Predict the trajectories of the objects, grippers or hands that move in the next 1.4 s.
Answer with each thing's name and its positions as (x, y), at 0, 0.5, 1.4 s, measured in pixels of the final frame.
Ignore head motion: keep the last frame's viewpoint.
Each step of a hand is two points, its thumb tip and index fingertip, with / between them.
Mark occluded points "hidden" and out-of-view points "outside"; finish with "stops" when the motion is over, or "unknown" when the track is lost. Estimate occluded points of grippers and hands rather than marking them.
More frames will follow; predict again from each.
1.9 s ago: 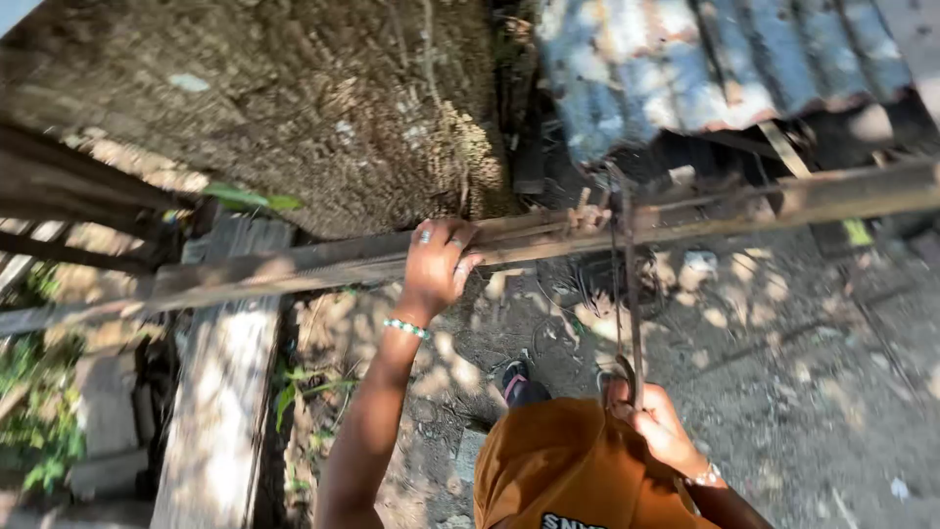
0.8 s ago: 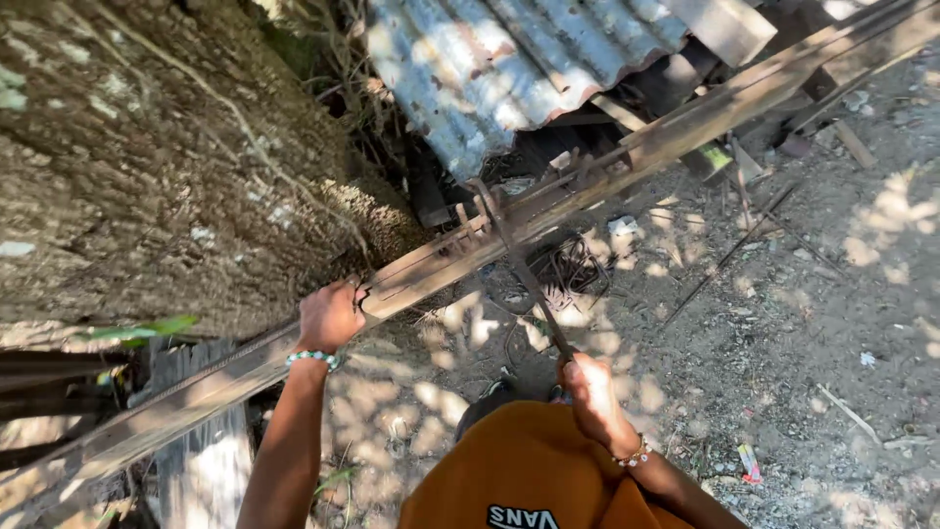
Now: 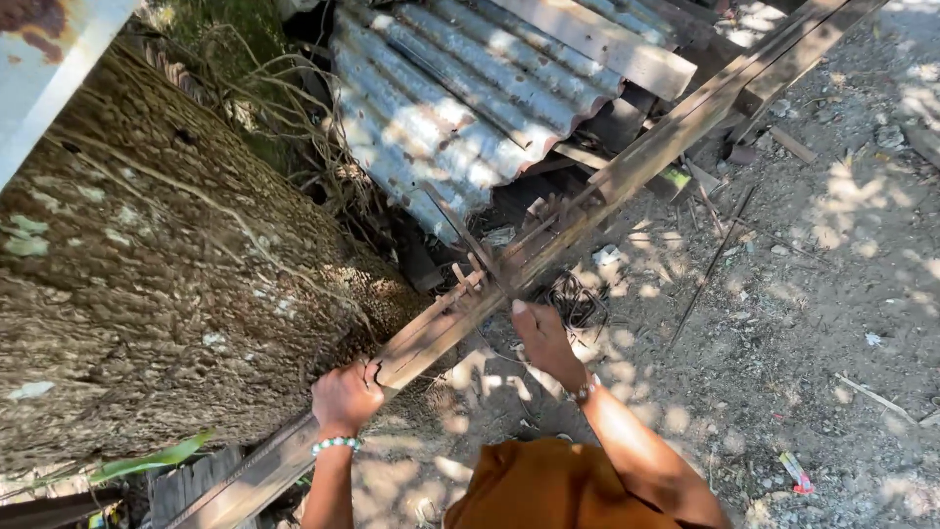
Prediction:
rusty hacksaw: (476, 253) (528, 312) (470, 241)
right hand: (517, 307)/(532, 333) (595, 409)/(575, 405) (513, 291)/(519, 334)

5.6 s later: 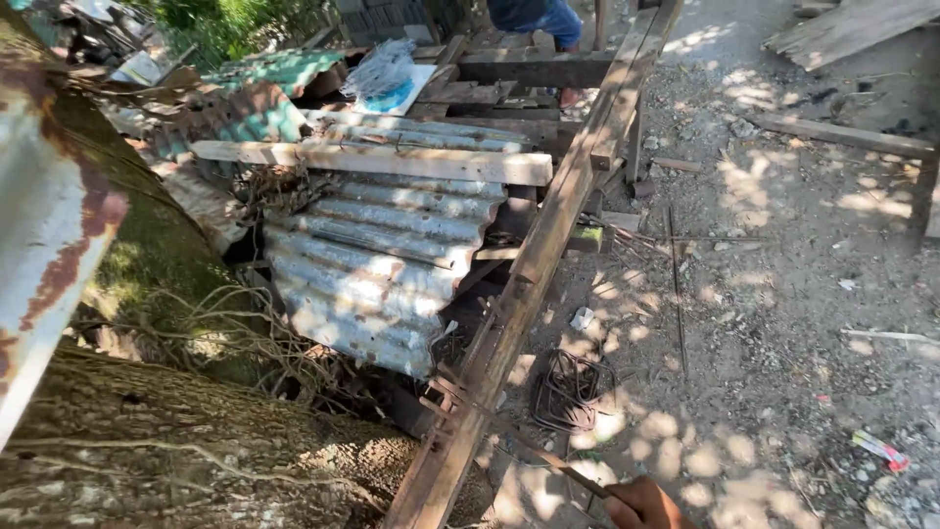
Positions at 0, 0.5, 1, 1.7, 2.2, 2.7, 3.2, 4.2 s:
rusty hacksaw: (532, 448) (464, 379) (463, 394) (491, 399) (500, 413) (436, 378) (509, 414) (446, 375)
right hand: (604, 501)/(604, 505) (525, 421)/(548, 448) (508, 424)/(528, 457) (562, 434)/(576, 466) (601, 481)/(603, 491) (495, 409)/(516, 449) (579, 459)/(582, 480) (501, 408)/(522, 442)

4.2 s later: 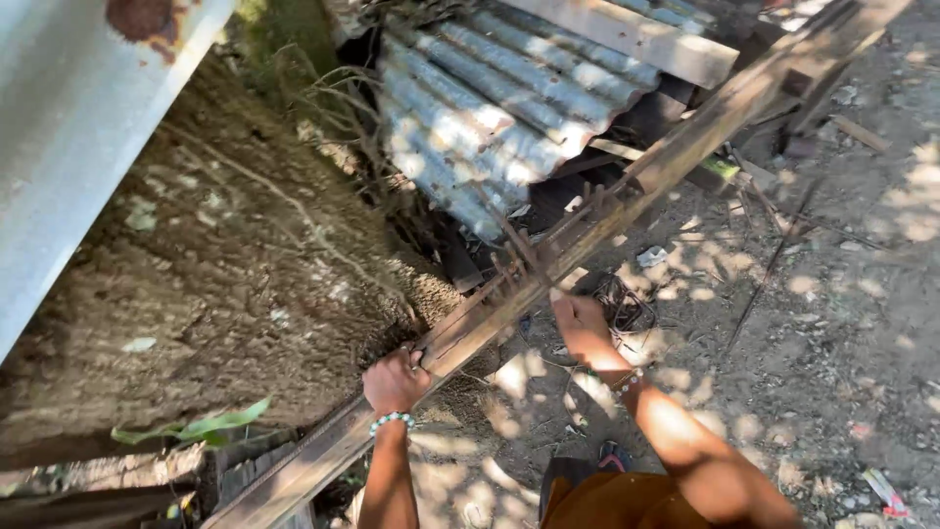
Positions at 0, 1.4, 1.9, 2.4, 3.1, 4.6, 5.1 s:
rusty hacksaw: (519, 245) (532, 274) (577, 346) (522, 271) (510, 247) (516, 253) (594, 335)
right hand: (558, 297)/(564, 335) (580, 343)/(580, 375) (641, 441)/(634, 443) (561, 334)/(560, 361) (543, 304)/(564, 329) (557, 320)/(565, 350) (657, 441)/(649, 428)

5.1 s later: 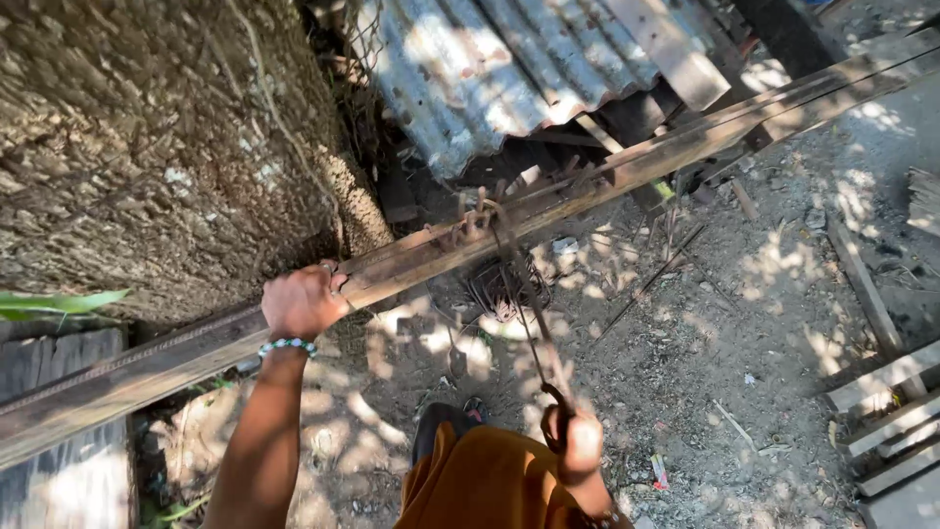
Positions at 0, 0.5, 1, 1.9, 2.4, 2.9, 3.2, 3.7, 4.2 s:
rusty hacksaw: (526, 301) (487, 193) (515, 246) (509, 229) (527, 303) (493, 186) (520, 275) (488, 177) (518, 271)
left hand: (337, 291)/(329, 293) (338, 281)/(322, 284) (337, 286)/(329, 283) (335, 287)/(325, 286) (336, 286)/(327, 282) (333, 281)/(322, 275) (334, 291)/(325, 291) (329, 279)/(330, 277) (336, 282)/(332, 273)
right hand: (554, 409)/(550, 396) (529, 251)/(509, 292) (545, 323)/(533, 339) (544, 296)/(532, 326) (565, 395)/(543, 375) (530, 253)/(520, 297) (560, 361)/(556, 387) (511, 250)/(515, 281) (544, 360)/(547, 379)

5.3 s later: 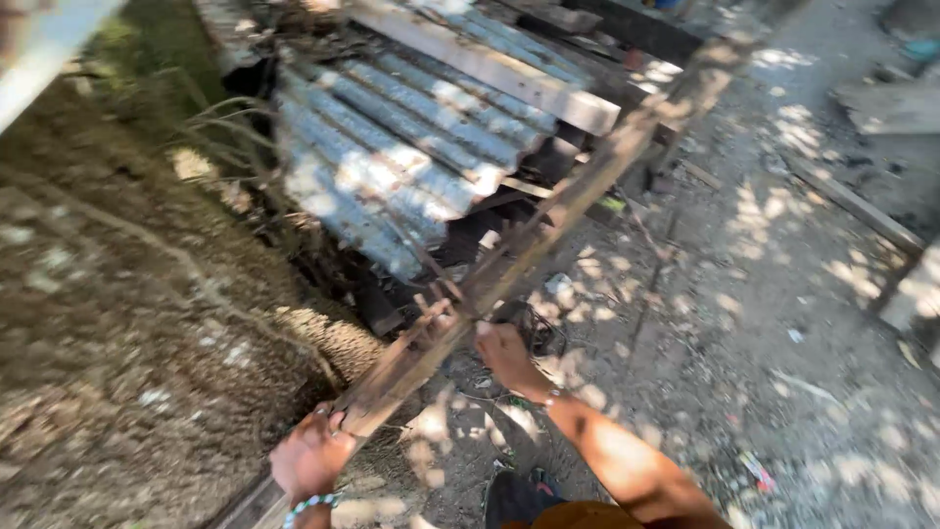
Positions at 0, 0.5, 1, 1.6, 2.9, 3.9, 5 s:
rusty hacksaw: (438, 275) (502, 362) (450, 285) (497, 343) (468, 308) (493, 335) (502, 357)
left hand: (337, 425)/(331, 414) (324, 403)/(322, 404) (335, 401)/(326, 404) (352, 423)/(335, 450) (340, 422)/(329, 434) (342, 414)/(331, 442) (335, 418)/(329, 422)
right hand: (481, 328)/(492, 356) (557, 440)/(572, 461) (494, 338)/(508, 378) (555, 413)/(568, 429) (508, 349)/(514, 377) (552, 410)/(537, 398) (561, 426)/(566, 449)

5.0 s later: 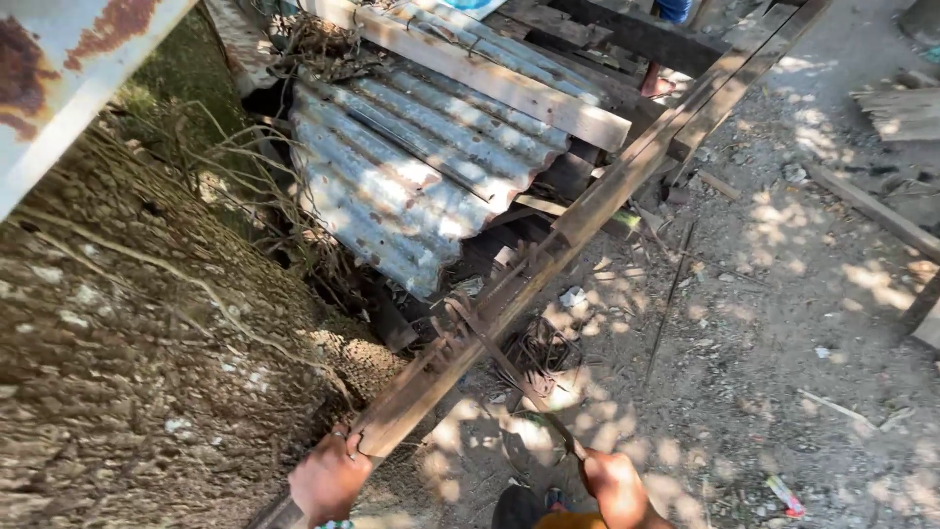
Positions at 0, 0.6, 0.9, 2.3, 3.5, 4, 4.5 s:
rusty hacksaw: (515, 379) (485, 341) (519, 382) (482, 338) (522, 383) (463, 319) (499, 365)
left hand: (348, 437)/(342, 440) (364, 423)/(342, 440) (347, 451)/(342, 458) (343, 442)/(340, 462) (350, 448)/(346, 447) (358, 442)/(340, 455) (346, 445)/(342, 448)
right hand: (575, 452)/(580, 476) (540, 408)/(549, 439) (583, 459)/(580, 449) (528, 400)/(539, 423) (589, 470)/(600, 481) (509, 387)/(516, 412) (560, 432)/(568, 467)

